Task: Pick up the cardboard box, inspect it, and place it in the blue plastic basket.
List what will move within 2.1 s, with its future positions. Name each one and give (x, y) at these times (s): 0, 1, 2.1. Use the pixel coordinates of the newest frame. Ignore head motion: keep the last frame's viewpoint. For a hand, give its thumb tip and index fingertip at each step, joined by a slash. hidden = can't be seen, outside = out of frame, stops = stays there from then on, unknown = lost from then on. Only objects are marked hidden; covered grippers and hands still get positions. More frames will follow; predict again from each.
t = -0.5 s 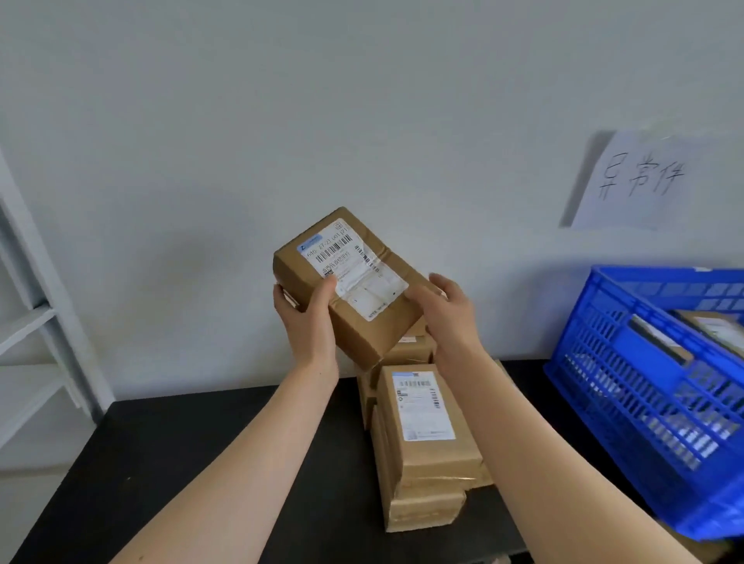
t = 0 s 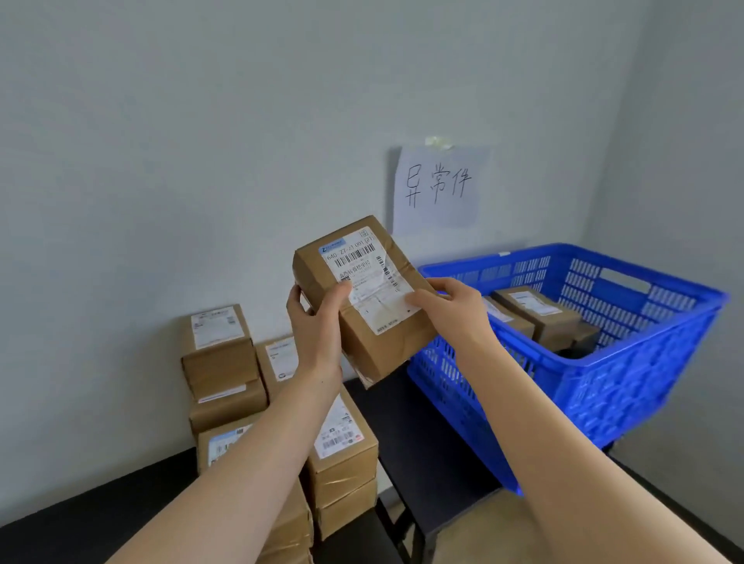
brown cardboard box with white shipping label: (366, 297) (559, 242) (568, 300)
left hand: (345, 281)/(309, 277) (546, 226)/(528, 234) (564, 298)/(544, 288)
right hand: (409, 295)/(412, 282) (586, 233)/(590, 234) (578, 291)/(577, 289)

